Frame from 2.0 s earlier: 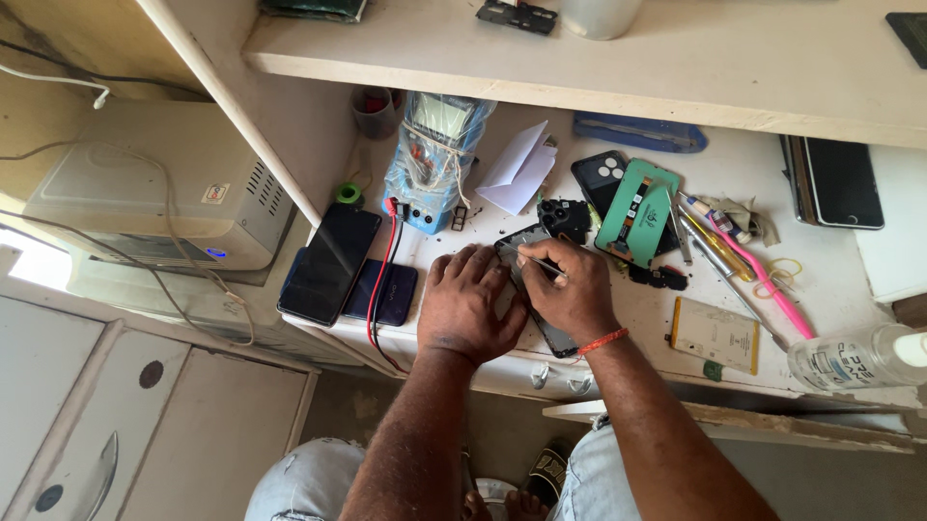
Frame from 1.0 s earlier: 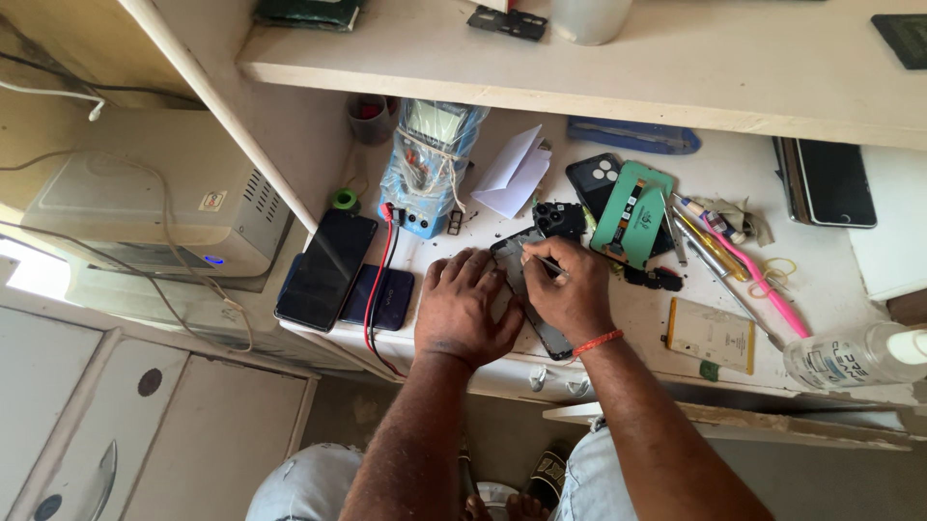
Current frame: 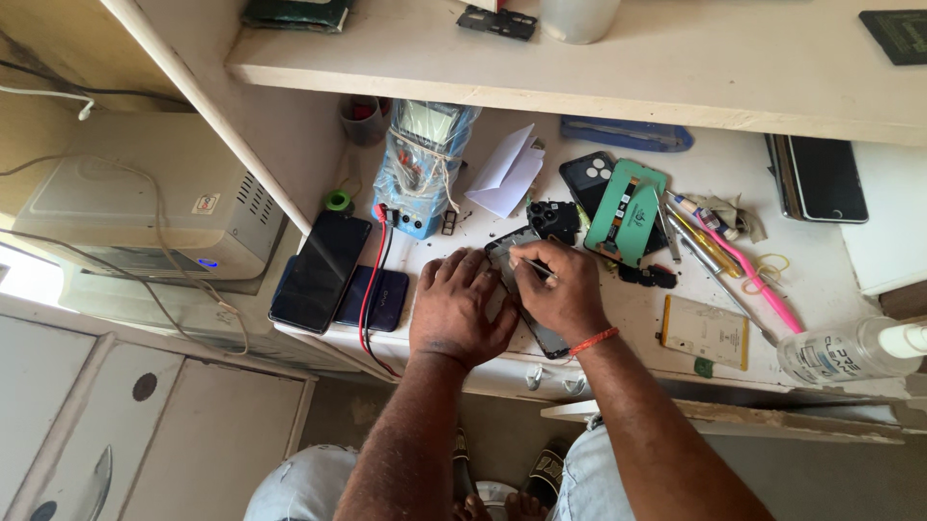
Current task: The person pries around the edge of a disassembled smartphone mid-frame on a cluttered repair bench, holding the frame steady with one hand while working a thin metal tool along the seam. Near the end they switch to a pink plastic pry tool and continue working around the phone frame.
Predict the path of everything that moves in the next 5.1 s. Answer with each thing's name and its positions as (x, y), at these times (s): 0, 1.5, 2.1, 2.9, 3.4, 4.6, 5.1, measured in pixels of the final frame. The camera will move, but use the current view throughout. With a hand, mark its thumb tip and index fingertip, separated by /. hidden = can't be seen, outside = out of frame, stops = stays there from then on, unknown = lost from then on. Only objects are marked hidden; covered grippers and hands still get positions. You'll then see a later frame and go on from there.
smartphone mid-frame: (529, 294) (529, 294) (529, 293) (535, 291) (551, 231) (520, 297) (526, 298)
thin metal blade tool: (537, 268) (541, 264) (542, 265) (561, 273) (553, 300) (535, 277) (545, 270)
pink toothbrush: (755, 276) (755, 276) (755, 276) (755, 276) (755, 276) (755, 276) (718, 237)
right hand: (525, 260)/(518, 252) (526, 254)/(526, 247) (528, 255)/(526, 248) (556, 266)/(562, 259) (567, 275)/(577, 269) (525, 290)/(536, 263) (735, 258)/(746, 240)

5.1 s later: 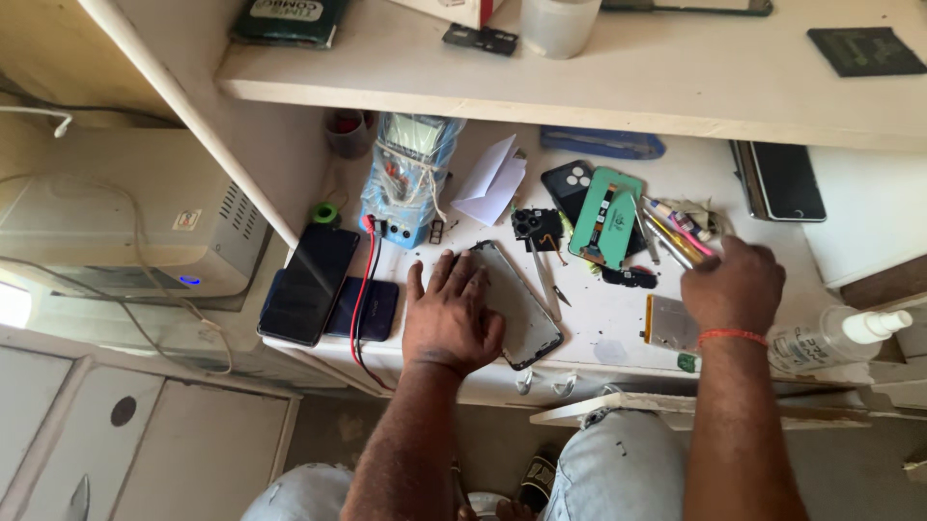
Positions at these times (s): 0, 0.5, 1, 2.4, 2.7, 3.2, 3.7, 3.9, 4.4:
pink toothbrush: (692, 239) (709, 237) (768, 214) (511, 281) (505, 282) (510, 281) (513, 281) (516, 276) (504, 282)
left hand: (491, 317)/(481, 266) (489, 315)/(479, 265) (490, 316)/(480, 266) (498, 311)/(482, 282) (494, 314)/(482, 289) (498, 313)/(481, 283) stops
right hand: (709, 258)/(718, 241) (716, 258)/(719, 242) (751, 217)/(773, 217) (530, 296)/(506, 273) (524, 297)/(498, 274) (529, 296)/(501, 271) (528, 296)/(503, 274) (526, 293)/(505, 268) (519, 300)/(496, 276)

